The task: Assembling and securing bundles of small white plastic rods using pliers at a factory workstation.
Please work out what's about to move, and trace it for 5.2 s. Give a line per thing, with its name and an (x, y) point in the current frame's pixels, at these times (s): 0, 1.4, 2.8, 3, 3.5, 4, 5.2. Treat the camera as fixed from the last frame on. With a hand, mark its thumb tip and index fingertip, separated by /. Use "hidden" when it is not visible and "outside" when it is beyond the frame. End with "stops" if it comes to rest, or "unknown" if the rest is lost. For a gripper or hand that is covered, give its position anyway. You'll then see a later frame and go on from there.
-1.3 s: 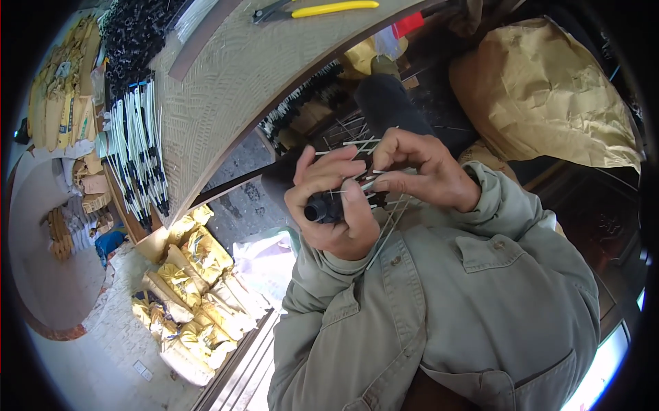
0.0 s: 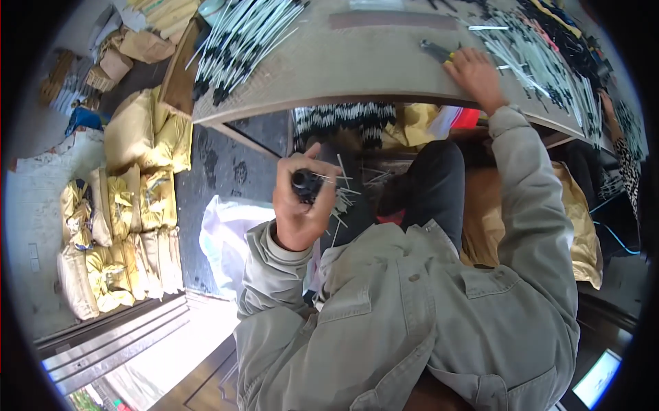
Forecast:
yellow-handled pliers: (445, 54) (382, 95) (390, 147) (410, 165) (404, 174) (408, 175) (393, 197)
bundle of white rods with black joints: (324, 188) (326, 156) (333, 176) (343, 187) (330, 188) (339, 186) (339, 177)
left hand: (325, 171)/(315, 164) (341, 157)/(329, 142) (347, 178)/(343, 143) (370, 205)/(365, 152) (362, 219)/(357, 169) (366, 223)/(369, 162) (358, 219)/(372, 158)
right hand: (447, 65)/(457, 58) (383, 103)/(387, 90) (419, 177)/(416, 145) (422, 175)/(431, 197) (430, 197)/(406, 186) (435, 197)/(409, 181) (427, 206)/(435, 240)

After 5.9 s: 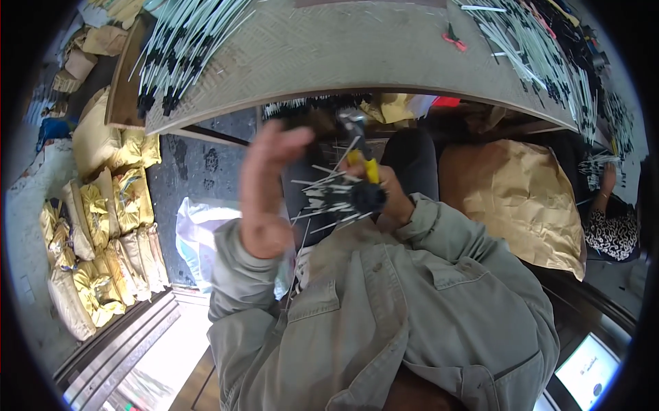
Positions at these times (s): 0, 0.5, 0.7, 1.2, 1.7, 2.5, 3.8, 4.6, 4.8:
yellow-handled pliers: (361, 156) (347, 163) (326, 174) (330, 166) (360, 169) (364, 199) (367, 214) (360, 192) (353, 200)
bundle of white rods with black joints: (342, 198) (325, 203) (296, 210) (299, 235) (284, 223) (286, 233) (285, 228) (285, 220) (281, 222)
left hand: (298, 214)/(265, 125) (332, 261)/(270, 178) (335, 237)/(266, 161) (333, 252)/(263, 174) (322, 215)/(306, 205) (315, 228)/(304, 216) (330, 264)/(318, 203) (334, 244)/(303, 191) (330, 241)/(302, 192)
right hand: (350, 188)/(347, 177) (339, 197)/(331, 186) (324, 206)/(315, 193) (321, 188)/(318, 179) (358, 167)/(359, 156) (382, 204)/(374, 183) (416, 236)/(381, 199) (397, 203)/(380, 175) (384, 212)/(378, 189)

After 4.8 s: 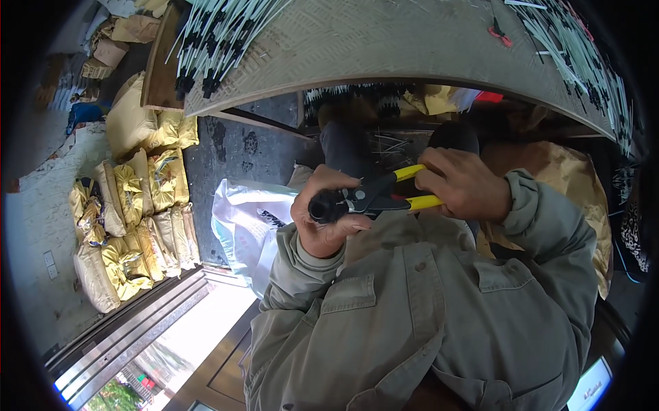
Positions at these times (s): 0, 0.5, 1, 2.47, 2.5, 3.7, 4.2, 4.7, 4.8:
yellow-handled pliers: (399, 190) (404, 174) (399, 181) (443, 188) (443, 185) (435, 49) (448, 38) stops
bundle of white rods with black joints: (327, 207) (327, 202) (326, 207) (351, 208) (351, 207) (275, 181) (358, 206) (392, 196) (387, 195)
left hand: (376, 230)/(351, 178) (380, 217)/(349, 173) (376, 222)/(346, 177) (371, 247)/(364, 179) (375, 246)/(367, 179) (192, 204)/(209, 149) (279, 185)/(297, 170) (330, 180)/(336, 160) (330, 203)/(350, 176)
right hand: (429, 205)/(425, 181) (447, 171)/(447, 155) (432, 179)/(433, 167) (474, 197)/(462, 175) (475, 196)/(463, 173) (453, 77)/(450, 52) (363, 208)/(336, 177) (392, 216)/(380, 190) (392, 202)/(381, 186)

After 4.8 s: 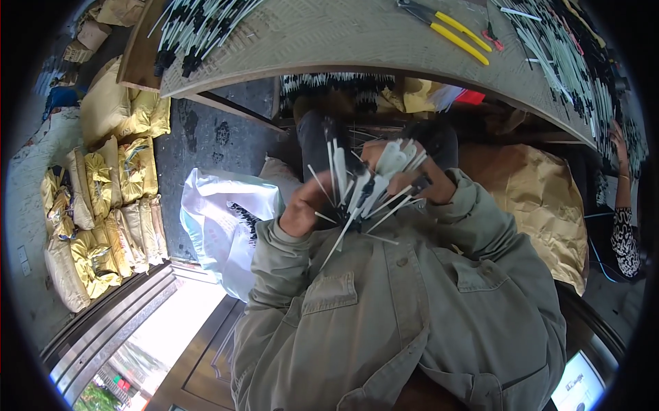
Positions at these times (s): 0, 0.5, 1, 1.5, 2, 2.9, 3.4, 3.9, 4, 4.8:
bundle of white rods with black joints: (369, 187) (397, 212) (392, 231) (375, 227) (368, 215) (350, 184) (351, 202) (335, 243) (341, 241) (339, 212)
left hand: (306, 194)/(327, 167) (337, 220)/(339, 217) (343, 237)/(342, 218) (271, 196)/(292, 200) (344, 206)/(345, 198) (335, 176)/(340, 171) (334, 187)/(338, 196) (331, 255)/(327, 239) (333, 247)/(332, 236) (324, 196)/(334, 201)
right hand: (376, 193)/(364, 176) (403, 208)/(392, 203) (405, 241)/(391, 226) (400, 250)/(402, 238) (369, 208)/(381, 207) (349, 162)/(358, 168) (375, 203)/(367, 193) (359, 233)/(352, 218) (365, 235)/(359, 214) (348, 211)/(349, 190)

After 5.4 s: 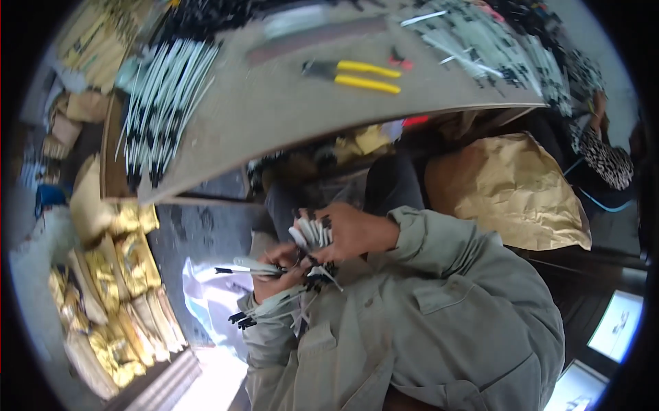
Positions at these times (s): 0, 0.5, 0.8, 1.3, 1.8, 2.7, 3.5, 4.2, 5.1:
bundle of white rods with black joints: (297, 262) (282, 267) (288, 262) (305, 261) (325, 275) (333, 279) (334, 285) (329, 281) (333, 300)
black plastic hub piece: hidden hidden hidden (351, 6) (313, 257) (325, 269) (326, 276) (323, 270) (333, 290)
left hand: (301, 269)/(291, 254) (290, 278)/(290, 263) (287, 271)/(288, 253) (300, 278)/(305, 257) (324, 285)/(322, 259) (334, 283)/(319, 270) (335, 293)/(322, 285) (322, 286)/(309, 265) (324, 302)/(313, 274)
right hand: (313, 261)/(304, 234) (325, 51)/(320, 49) (358, 1)/outside (356, 17)/outside (322, 252)/(288, 227) (335, 270)/(331, 260) (332, 271)/(330, 266) (330, 287)/(330, 258) (348, 301)/(332, 280)

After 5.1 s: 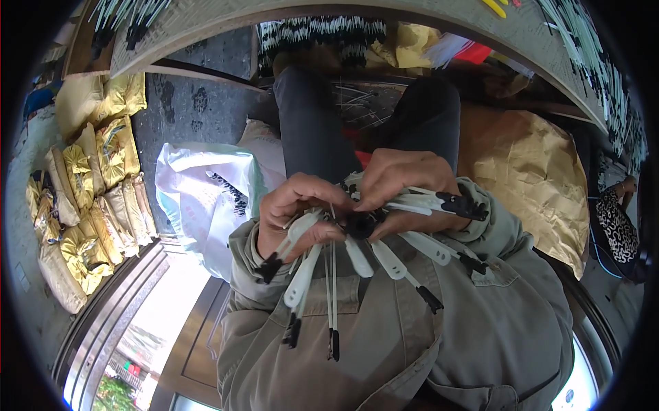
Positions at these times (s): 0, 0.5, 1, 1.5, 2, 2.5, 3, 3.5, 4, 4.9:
yellow-handled pliers: (494, 6) (494, 6) (494, 6) (494, 6) (494, 6) (494, 6) (494, 6) (494, 6) (494, 6) (441, 162)
bundle of white rods with black joints: (355, 236) (359, 244) (361, 237) (348, 128) (359, 159) (365, 165) (337, 223) (341, 229) (324, 178) (332, 206)
black plastic hub piece: (360, 223) (366, 233) (366, 229) (367, 191) (366, 155) (350, 186) (336, 214) (338, 221) (323, 184) (330, 200)
left hand: (339, 235)/(333, 191) (340, 230)/(340, 215) (341, 218)/(338, 207) (320, 197)/(283, 144) (342, 177)/(334, 134) (367, 184)/(364, 146) (357, 246)/(351, 194) (369, 230)/(358, 198) (345, 182)/(335, 167) (369, 220)/(355, 181)
right hand: (375, 242)/(365, 209) (381, 253)/(369, 221) (376, 243)/(362, 203) (350, 118)/(361, 93) (363, 175)/(371, 141) (372, 193)/(382, 148) (364, 215)/(356, 209) (358, 218)/(362, 205) (421, 94)/(425, 85) (439, 123)/(443, 119)

